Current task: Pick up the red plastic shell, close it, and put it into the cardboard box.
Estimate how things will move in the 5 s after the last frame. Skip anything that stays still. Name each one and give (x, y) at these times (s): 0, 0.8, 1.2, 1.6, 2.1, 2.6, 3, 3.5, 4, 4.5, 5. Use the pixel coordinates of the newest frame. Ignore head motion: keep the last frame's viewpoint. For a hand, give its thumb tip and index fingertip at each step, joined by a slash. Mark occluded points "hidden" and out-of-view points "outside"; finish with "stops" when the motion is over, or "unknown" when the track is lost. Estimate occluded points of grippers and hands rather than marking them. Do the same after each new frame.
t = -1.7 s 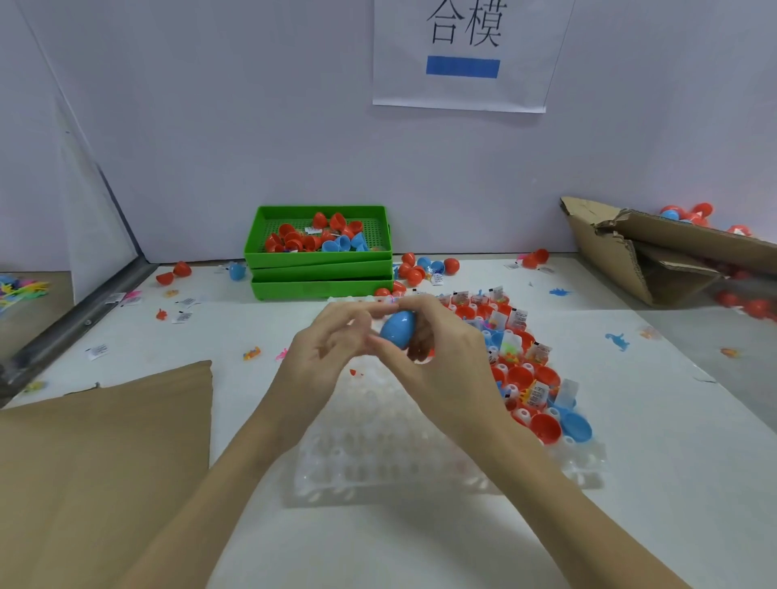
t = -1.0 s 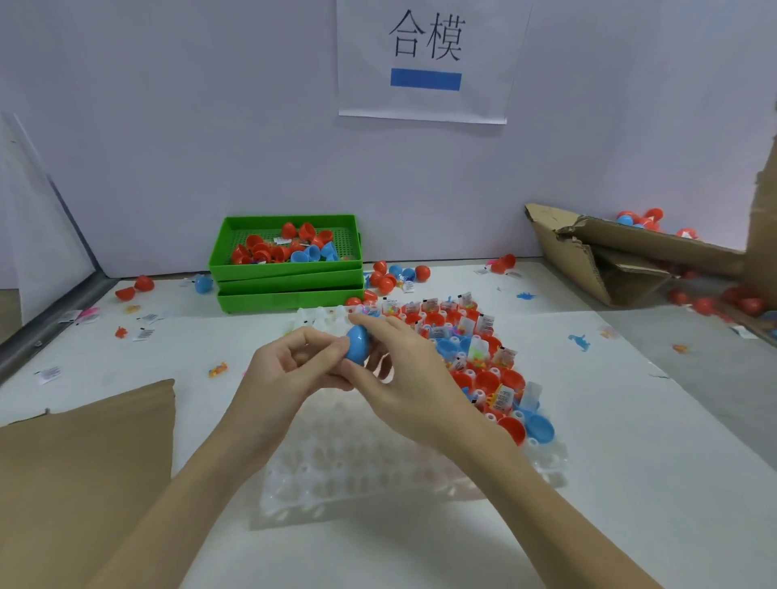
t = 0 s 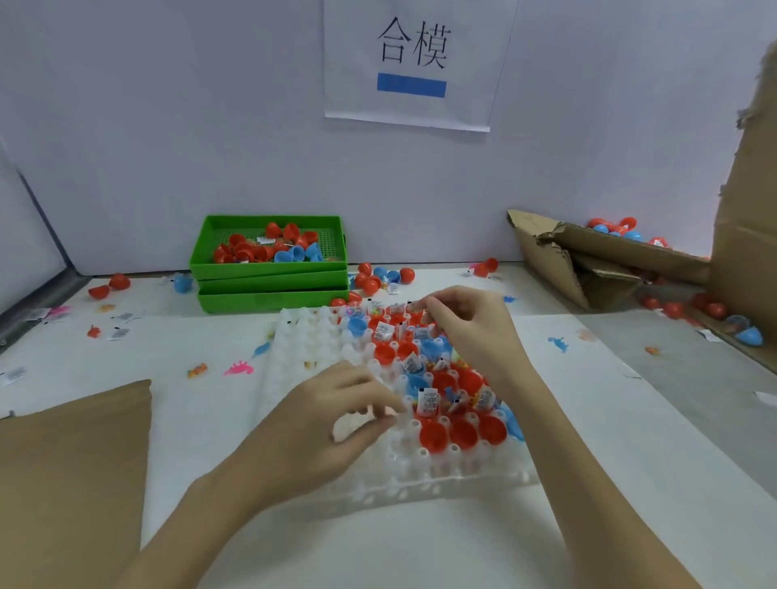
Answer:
empty red shell half: (433, 436) (400, 393) (334, 347) (329, 333) (325, 333) (326, 335) (316, 331) (326, 334) (329, 340) (352, 347) (344, 341)
red shell half with toy: hidden (412, 325) (359, 335) (353, 342) (351, 333) (344, 334) (339, 334) (347, 331) (345, 334) (361, 344) (354, 338)
left hand: (394, 418)/(405, 410) (401, 402)/(391, 406) (335, 356)/(338, 336) (341, 347)/(334, 312) (334, 338)/(337, 315) (320, 336)/(323, 314) (318, 331)/(318, 310) (335, 348)/(333, 307) (338, 358)/(331, 316) (344, 370)/(346, 325) (343, 360)/(337, 326)
right hand: (428, 298)/(419, 297) (419, 303)/(406, 308) (375, 328)/(358, 319) (358, 338)/(353, 334) (345, 347)/(347, 318) (335, 350)/(340, 319) (330, 349)/(335, 323) (353, 333)/(340, 317) (335, 348)/(326, 328) (332, 353)/(340, 340) (334, 350)/(335, 332)

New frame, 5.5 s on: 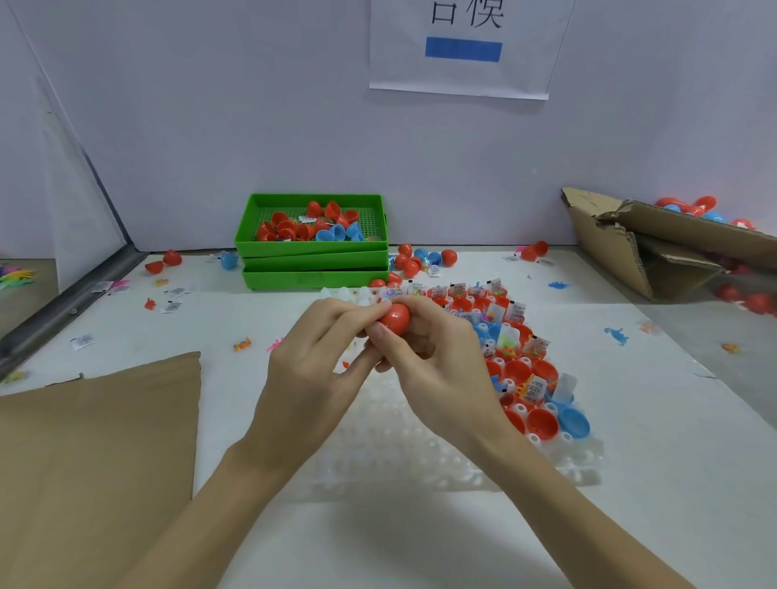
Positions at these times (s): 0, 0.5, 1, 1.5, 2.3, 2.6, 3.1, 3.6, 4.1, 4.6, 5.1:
empty red shell half: (388, 321) (377, 328) (373, 324) (370, 330) (392, 311) (383, 316) (386, 313) (375, 316) (380, 314) (379, 318) (367, 320)
red shell half with toy: (398, 317) (389, 322) (388, 323) (384, 335) (390, 326) (379, 334) (387, 328) (370, 332) (378, 329) (375, 332) (362, 335)
left hand: (375, 336)/(374, 298) (398, 339)/(388, 308) (383, 340)/(384, 314) (397, 345)/(387, 324) (360, 327)/(388, 291) (369, 313)/(379, 314) (369, 310)/(386, 321) (354, 296)/(395, 305) (365, 303)/(394, 313) (363, 304)/(401, 316) (398, 338)/(361, 315)
right hand: (375, 327)/(374, 315) (385, 310)/(347, 328) (387, 311)/(347, 335) (384, 329)/(349, 334) (373, 330)/(382, 294) (363, 343)/(380, 294) (368, 333)/(370, 299) (361, 344)/(368, 295) (366, 336)/(370, 298) (367, 335)/(373, 317) (360, 355)/(367, 298)

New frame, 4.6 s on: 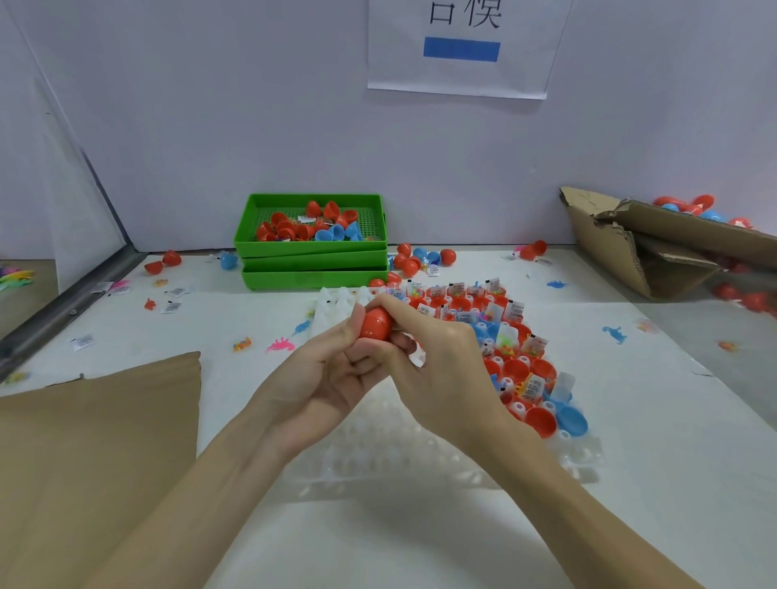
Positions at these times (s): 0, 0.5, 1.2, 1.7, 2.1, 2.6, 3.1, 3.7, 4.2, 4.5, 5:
empty red shell half: (378, 318) (366, 320) (379, 313) (462, 245) hidden hidden hidden hidden hidden hidden hidden
red shell half with toy: (374, 332) (361, 334) (376, 325) (467, 250) hidden hidden hidden hidden hidden hidden hidden
empty red shell half: hidden hidden hidden (428, 333) (428, 333) (428, 333) (423, 326) (404, 325) (392, 319) (387, 323) (392, 307)
red shell half with toy and paper slip: hidden hidden hidden (425, 313) (425, 313) (425, 313) (425, 313) (375, 326) (371, 331) (364, 327) (369, 323)
left hand: (362, 303)/(399, 316) (397, 337)/(360, 315) (381, 327)/(380, 295) (347, 290)/(366, 290) (349, 305)/(376, 323) (383, 354)/(385, 360) (379, 351)/(383, 359) (382, 339)/(381, 312) (379, 328)/(383, 318) (376, 331)/(370, 312) (380, 327)/(381, 303)
right hand: (366, 335)/(372, 317) (359, 354)/(365, 298) (370, 342)/(372, 297) (447, 253)/(443, 247) (535, 186)/(529, 195) (449, 294)/(441, 287) (421, 330)/(417, 323) (405, 336)/(403, 316) (393, 328)/(380, 307) (389, 335)/(378, 305) (398, 318)/(387, 297)

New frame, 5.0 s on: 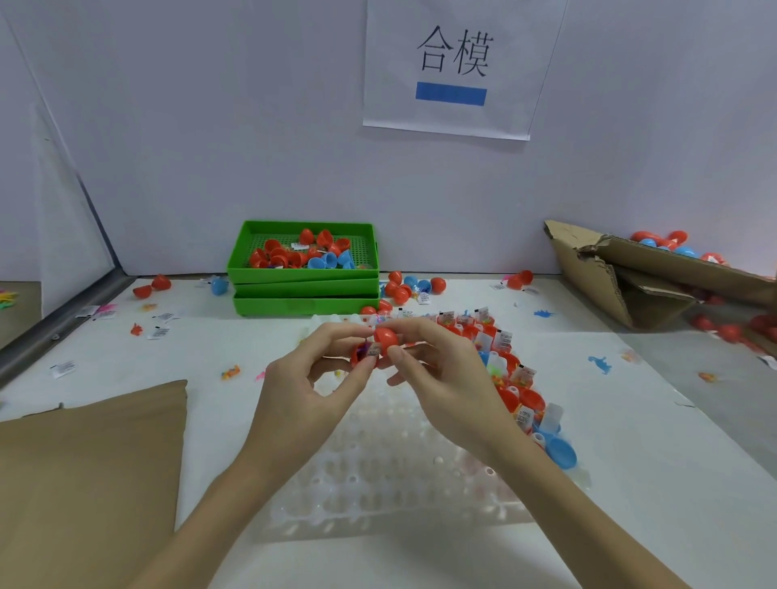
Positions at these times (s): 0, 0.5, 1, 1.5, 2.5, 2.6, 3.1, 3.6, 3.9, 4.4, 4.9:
empty red shell half: (385, 339) (380, 343) (374, 345) (373, 342) (374, 338) (376, 342) (372, 342) (387, 362) (387, 361) (384, 369) (375, 347)
red shell half with toy and paper slip: (362, 353) (357, 353) (357, 353) (356, 348) (354, 341) (356, 345) (353, 346) (376, 362) (376, 361) (374, 368) (355, 340)
left hand: (373, 358)/(374, 334) (364, 354)/(361, 336) (366, 357)/(357, 336) (369, 363)/(362, 328) (369, 361)/(362, 324) (371, 363)/(364, 327) (371, 364)/(364, 327) (383, 380)/(379, 342) (383, 381)/(377, 344) (375, 383)/(374, 353) (371, 355)/(379, 323)
right hand: (390, 349)/(379, 328) (383, 355)/(375, 330) (380, 359)/(371, 329) (385, 355)/(373, 322) (389, 349)/(375, 324) (389, 348)/(379, 324) (382, 350)/(373, 331) (363, 364)/(361, 355) (363, 363)/(365, 362) (360, 373)/(358, 378) (387, 336)/(357, 336)

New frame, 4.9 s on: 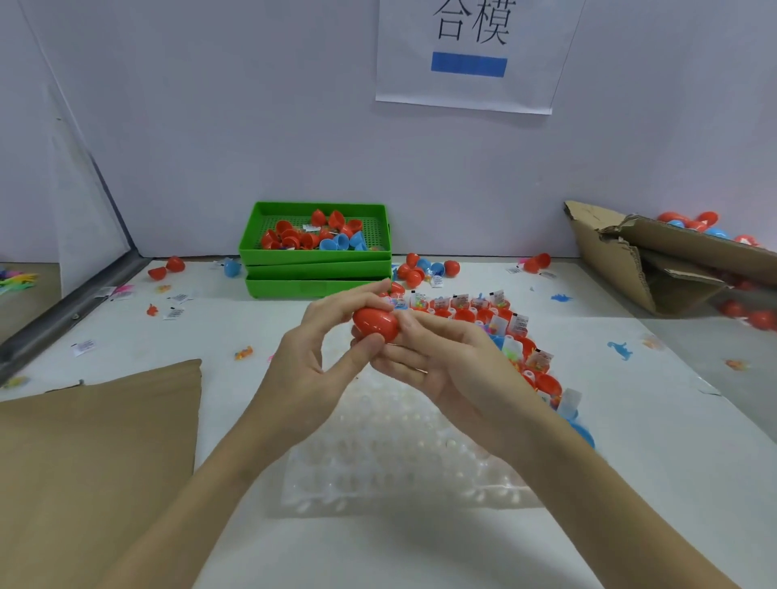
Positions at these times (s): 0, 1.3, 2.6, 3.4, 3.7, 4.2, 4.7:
empty red shell half: (387, 327) (382, 341) (382, 342) (385, 337) (379, 339) (395, 341) (389, 344)
red shell half with toy and paper slip: (367, 321) (373, 332) (375, 333) (379, 328) (366, 330) (373, 338) (373, 340)
left hand: (383, 336)/(392, 303) (389, 352)/(390, 314) (390, 351)/(390, 314) (394, 347)/(396, 304) (389, 343)/(386, 310) (384, 354)/(389, 319) (385, 354)/(392, 312)
right hand: (400, 316)/(369, 317) (389, 319)/(353, 336) (390, 326)/(357, 339) (392, 315)/(352, 333) (392, 310)/(360, 345) (398, 322)/(371, 344) (399, 328)/(377, 350)

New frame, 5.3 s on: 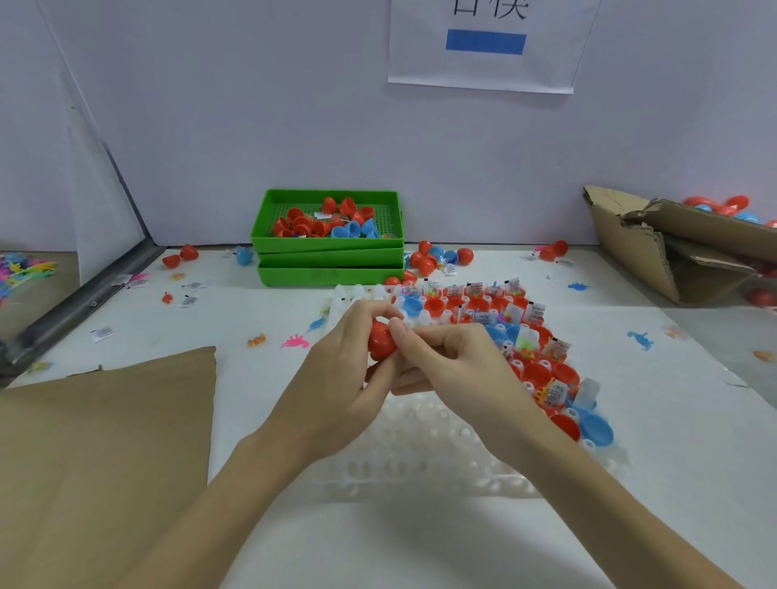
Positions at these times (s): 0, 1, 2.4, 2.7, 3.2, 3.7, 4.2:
empty red shell half: (387, 341) (394, 331) (391, 328) (393, 329) (404, 322) (398, 329) (413, 327)
red shell half with toy and paper slip: (376, 339) (382, 322) (378, 321) (380, 323) (384, 316) (379, 322) (413, 311)
left hand: (396, 347)/(400, 320) (407, 346)/(402, 312) (402, 341)/(393, 303) (403, 340)/(395, 307) (411, 345)/(409, 291) (400, 342)/(393, 308) (366, 302)/(383, 304)
right hand: (395, 321)/(375, 349) (398, 318)/(362, 326) (400, 307)/(361, 324) (399, 311)/(359, 327) (408, 301)/(360, 327) (405, 304)/(356, 336) (389, 336)/(403, 285)

